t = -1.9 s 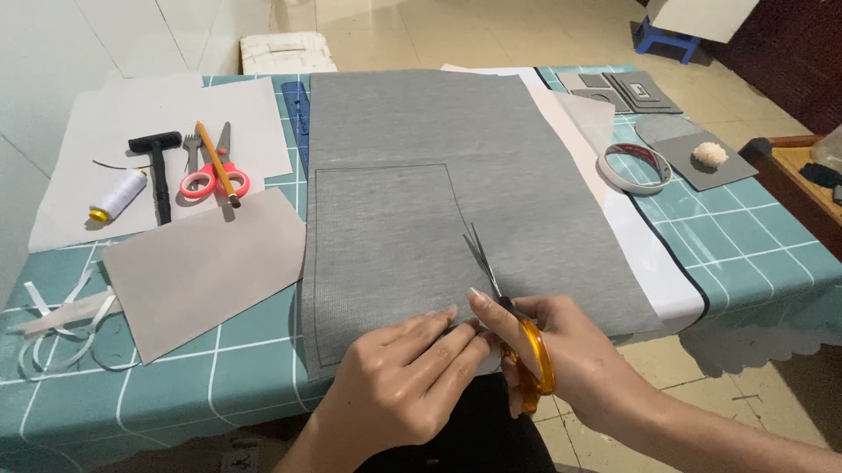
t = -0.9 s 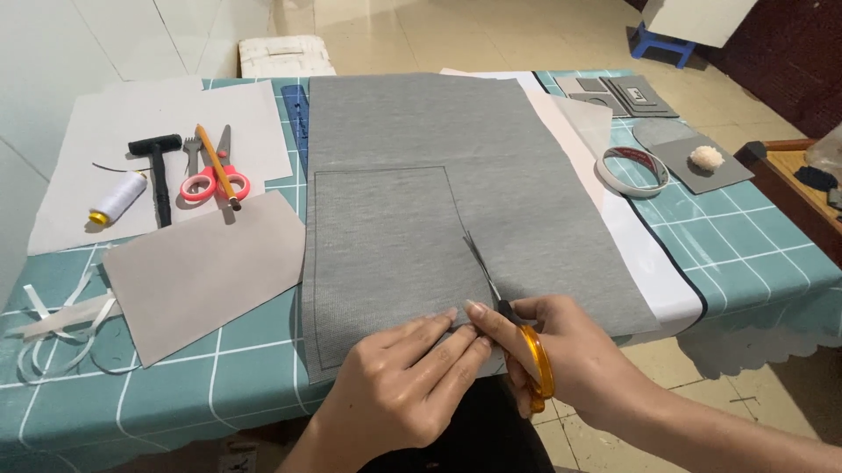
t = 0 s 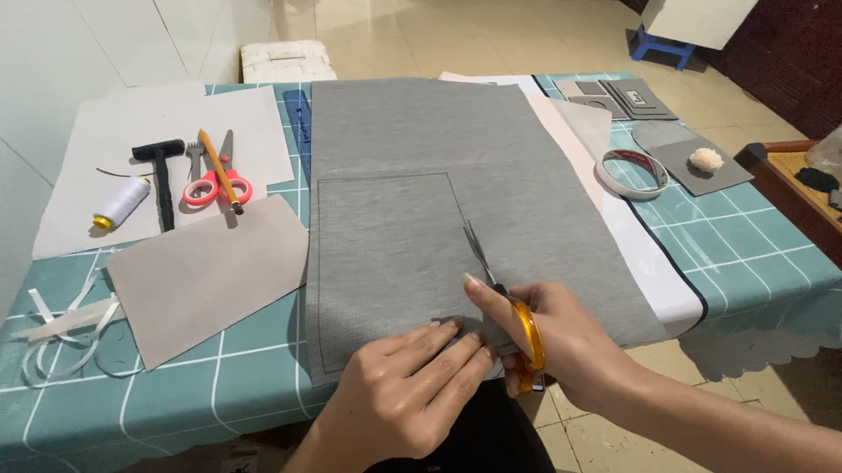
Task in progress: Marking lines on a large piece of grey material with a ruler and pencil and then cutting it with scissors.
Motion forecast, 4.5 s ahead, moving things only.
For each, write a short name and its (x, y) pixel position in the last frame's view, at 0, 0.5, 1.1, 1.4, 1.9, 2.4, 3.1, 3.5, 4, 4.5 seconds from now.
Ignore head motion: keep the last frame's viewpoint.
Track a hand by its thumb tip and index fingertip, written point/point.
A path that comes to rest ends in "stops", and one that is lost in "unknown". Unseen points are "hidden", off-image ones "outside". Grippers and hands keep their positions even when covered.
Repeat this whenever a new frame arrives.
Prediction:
large grey fabric sheet: (455, 219) (456, 219) (455, 220) (457, 217) (460, 216) (465, 207) (474, 158) (478, 87) (448, 109) (448, 121)
orange-handled scissors: (500, 294) (501, 297) (501, 298) (503, 282) (500, 278) (500, 263) (531, 218) (540, 163) (538, 177) (531, 193)
left hand: (490, 357)/(486, 351) (490, 361)/(487, 353) (489, 356)/(485, 351) (491, 363)/(487, 356) (499, 371)/(495, 356) (497, 367)/(498, 358) (317, 100)/(322, 126) (375, 71)/(359, 45) (374, 126)/(326, 63) (361, 142)/(316, 85)
right hand: (462, 278)/(495, 332) (463, 285)/(495, 331) (459, 289)/(481, 331) (462, 253)/(515, 310) (455, 262)/(522, 308) (462, 253)/(502, 298) (493, 227)/(537, 250) (509, 171)/(518, 187) (523, 183)/(519, 205) (507, 209)/(507, 208)

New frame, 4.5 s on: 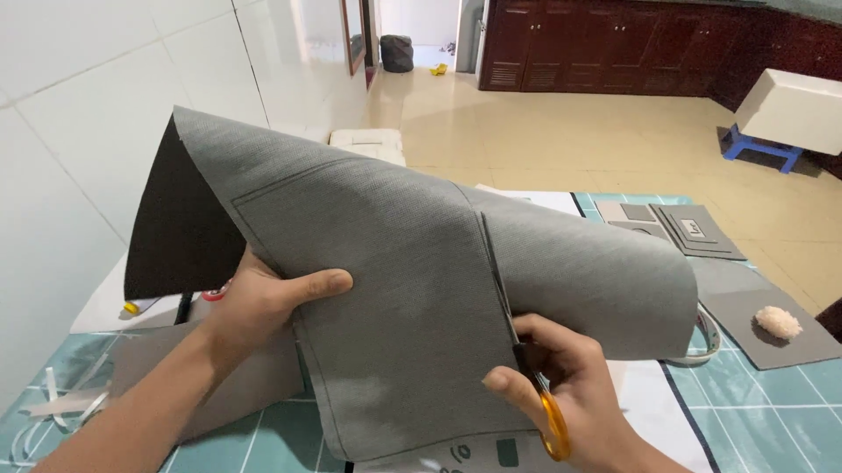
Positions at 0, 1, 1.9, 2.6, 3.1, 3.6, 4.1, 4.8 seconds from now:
large grey fabric sheet: (445, 256) (437, 254) (433, 255) (435, 254) (436, 258) (393, 240) (405, 245) (394, 243)
orange-handled scissors: (521, 351) (519, 353) (517, 352) (515, 351) (514, 347) (527, 358) (516, 368) (517, 364)
left hand: (345, 276)/(325, 212) (340, 278)/(330, 222) (339, 279)/(327, 213) (339, 278)/(330, 217) (265, 194)/(257, 214) (306, 226)/(273, 261) (328, 265)/(318, 196) (322, 275)/(308, 208)
right hand: (486, 368)/(495, 360) (481, 369)/(493, 363) (480, 369)/(484, 356) (478, 372)/(485, 352) (484, 381)/(501, 334) (503, 387)/(480, 361) (487, 390)/(471, 361) (482, 385)/(475, 369)

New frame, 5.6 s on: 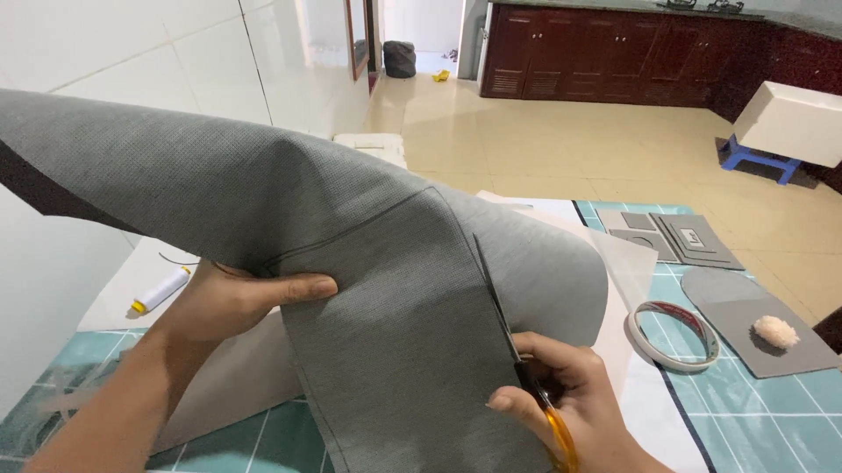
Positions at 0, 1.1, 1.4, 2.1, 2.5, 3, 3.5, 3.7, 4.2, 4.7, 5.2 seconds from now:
large grey fabric sheet: (401, 250) (408, 258) (408, 259) (408, 259) (409, 260) (409, 260) (411, 260) (414, 262) (404, 255) (403, 258) (413, 266)
orange-handled scissors: (522, 368) (525, 371) (521, 368) (522, 366) (520, 363) (519, 362) (520, 365) (519, 354) (502, 326) stops
left hand: (331, 281)/(324, 220) (337, 292)/(335, 233) (337, 295)/(339, 229) (336, 294)/(332, 232) (338, 298)/(339, 240) (335, 297)/(337, 236) (335, 300)/(336, 241) (342, 299)/(340, 242) (334, 286)/(322, 219) (333, 286)/(338, 228) (336, 295)/(335, 222)
right hand: (489, 390)/(484, 369) (503, 400)/(483, 376) (490, 390)/(483, 372) (500, 393)/(483, 366) (490, 383)/(484, 368) (486, 385)/(493, 372) (488, 386)/(489, 376) (490, 378)/(488, 371) (468, 346)/(482, 350) (466, 350)/(480, 343) (479, 350)/(482, 351)

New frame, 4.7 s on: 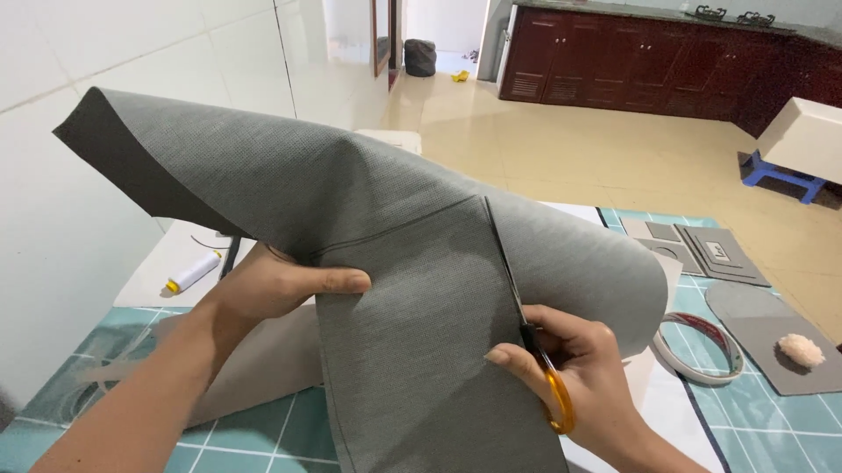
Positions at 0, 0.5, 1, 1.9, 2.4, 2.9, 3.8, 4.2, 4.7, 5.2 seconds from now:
large grey fabric sheet: (434, 255) (444, 263) (448, 265) (448, 270) (450, 270) (454, 269) (481, 250) (567, 240) (602, 225) (499, 270)
orange-handled scissors: (526, 331) (535, 332) (531, 330) (531, 328) (533, 327) (532, 326) (542, 301) (593, 271) (621, 232) (543, 375)
left hand: (366, 278)/(370, 222) (370, 287)/(368, 216) (370, 290)/(377, 222) (374, 295)/(377, 229) (374, 295)/(379, 231) (371, 294)/(370, 222) (389, 259)/(401, 252) (298, 268)/(396, 194) (411, 258)/(416, 227) (296, 303)/(311, 247)
right hand: (493, 350)/(506, 344) (512, 350)/(510, 351) (498, 344)/(504, 346) (495, 342)/(508, 345) (494, 344)/(517, 343) (494, 343)/(519, 347) (502, 308)/(509, 324) (550, 255)/(586, 314) (593, 194)/(592, 257) (507, 376)/(490, 389)

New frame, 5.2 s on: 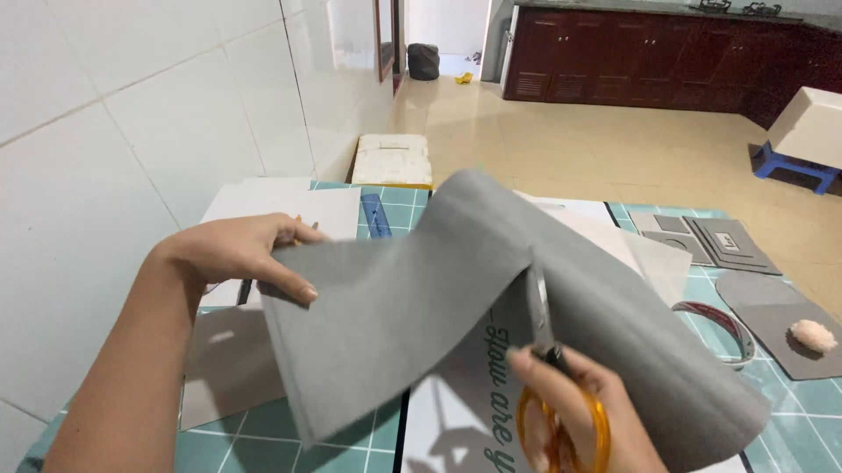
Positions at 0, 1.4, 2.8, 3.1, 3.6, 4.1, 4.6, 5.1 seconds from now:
large grey fabric sheet: (507, 263) (486, 298) (450, 313) (449, 312) (438, 311) stops
orange-handled scissors: (551, 361) (551, 355) (653, 401) (647, 402) (624, 402) (630, 413) (628, 412) (621, 413)
left hand: (314, 298)/(325, 247) (407, 279)/(390, 223) (381, 299)/(390, 224) (378, 298)/(385, 209) (366, 298)/(372, 203) (360, 300)/(374, 199) (356, 298)/(370, 187) (354, 297)/(367, 191)
right hand: (517, 363)/(501, 377) (556, 356)/(507, 364) (655, 438)/(620, 441) (646, 432)/(609, 438) (618, 447)/(611, 456) (605, 451)/(604, 454) (598, 450)/(594, 449) (588, 453)/(590, 451)

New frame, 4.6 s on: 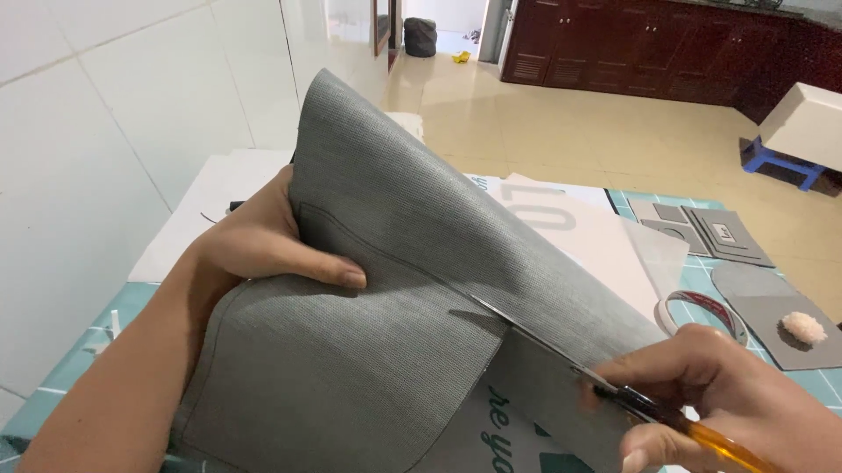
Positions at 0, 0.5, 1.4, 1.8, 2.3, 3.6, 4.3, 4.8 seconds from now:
large grey fabric sheet: (435, 292) (434, 291) (436, 300) (434, 302) (431, 301) (424, 310) stops
orange-handled scissors: (629, 398) (621, 398) (599, 401) (589, 400) (582, 397) (557, 388) (544, 380) (536, 375)
left hand: (356, 277)/(372, 160) (355, 276)/(369, 164) (371, 293)/(388, 191) (368, 291)/(377, 199) (363, 291)/(362, 189) (370, 298)/(375, 199) (366, 302)/(365, 196) (366, 305)/(373, 201)
right hand: (599, 435)/(591, 432) (588, 437)/(586, 434) (575, 431)/(564, 449) (547, 435)/(570, 461) (539, 429)/(517, 432) (540, 411)/(517, 425) (513, 407)/(502, 422) (513, 399)/(493, 411)

